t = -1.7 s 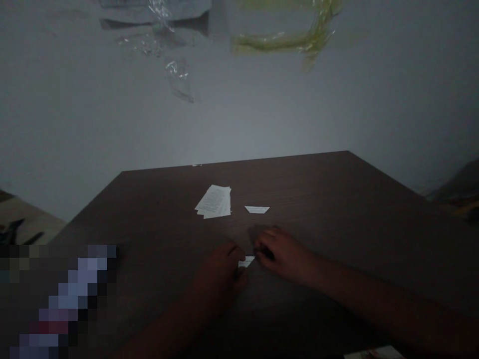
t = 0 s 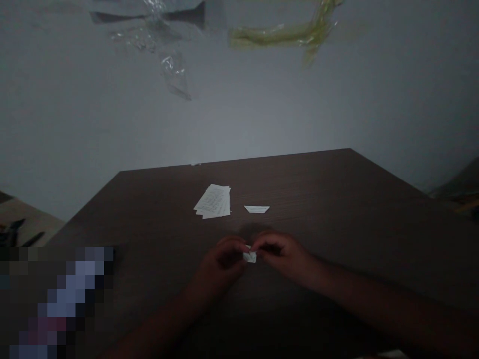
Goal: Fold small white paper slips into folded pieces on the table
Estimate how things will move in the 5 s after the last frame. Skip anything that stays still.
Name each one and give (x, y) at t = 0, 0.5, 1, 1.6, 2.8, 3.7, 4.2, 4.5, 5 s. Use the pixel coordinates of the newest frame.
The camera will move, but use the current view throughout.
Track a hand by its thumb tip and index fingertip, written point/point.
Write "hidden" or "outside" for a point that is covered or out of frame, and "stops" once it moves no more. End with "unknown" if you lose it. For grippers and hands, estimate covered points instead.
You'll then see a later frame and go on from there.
right hand: (251, 256)/(250, 256) (244, 270)/(246, 257) (255, 255)/(258, 252) (252, 260)/(250, 263) (254, 265)/(254, 263) (253, 267)/(250, 259) (255, 255)/(254, 258) (256, 248)/(254, 251) (253, 262)/(253, 259)

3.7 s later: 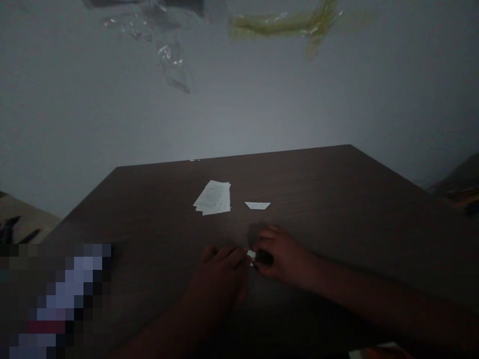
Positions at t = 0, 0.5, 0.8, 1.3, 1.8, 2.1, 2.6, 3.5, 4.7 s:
left hand: (236, 278)/(250, 266) (237, 284)/(251, 266) (238, 266)/(250, 261) (239, 260)/(250, 265) (236, 264)/(251, 263) (239, 262)/(250, 261) (237, 262)/(247, 268) (240, 267)/(251, 266) (242, 258)/(250, 258)
right hand: (253, 263)/(251, 255) (256, 251)/(255, 254) (256, 245)/(255, 248) (253, 258)/(253, 255) (255, 247)/(254, 248) (259, 243)/(256, 246) (251, 259)/(253, 255) (255, 248)/(255, 249) (257, 256)/(251, 251)

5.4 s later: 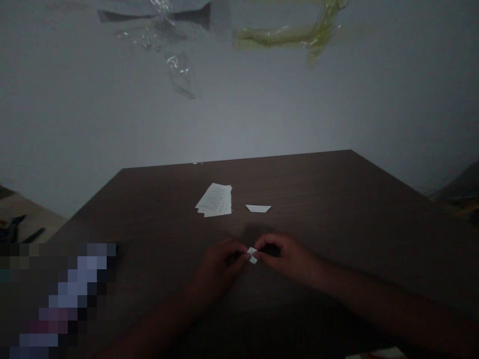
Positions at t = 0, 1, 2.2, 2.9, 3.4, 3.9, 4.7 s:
small folded white paper slip: (253, 255) (250, 245) (251, 250) (252, 255) (250, 252) (250, 251) (249, 247)
left hand: (245, 255)/(247, 262) (238, 242)/(238, 247) (247, 254)/(240, 256) (244, 261)/(247, 271) (246, 272)/(254, 272) (241, 302)/(255, 270) (245, 277)/(254, 258)
right hand: (250, 256)/(253, 257) (257, 244)/(261, 247) (251, 255)/(261, 247) (253, 249)/(250, 246) (257, 264)/(246, 257) (254, 271)/(245, 247) (259, 264)/(247, 249)

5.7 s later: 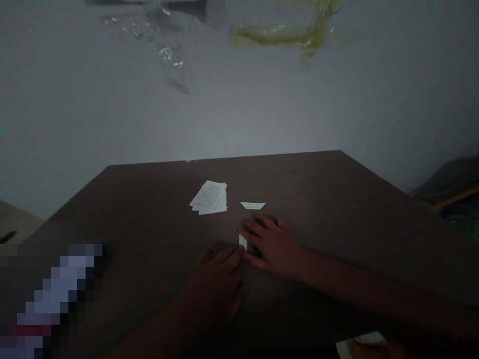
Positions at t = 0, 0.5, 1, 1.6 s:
left hand: (238, 287)/(250, 264) (229, 308)/(250, 267) unknown
right hand: (242, 258)/(237, 232) (243, 251)/(237, 232) (245, 250)/(236, 232) (248, 247)/(242, 240)

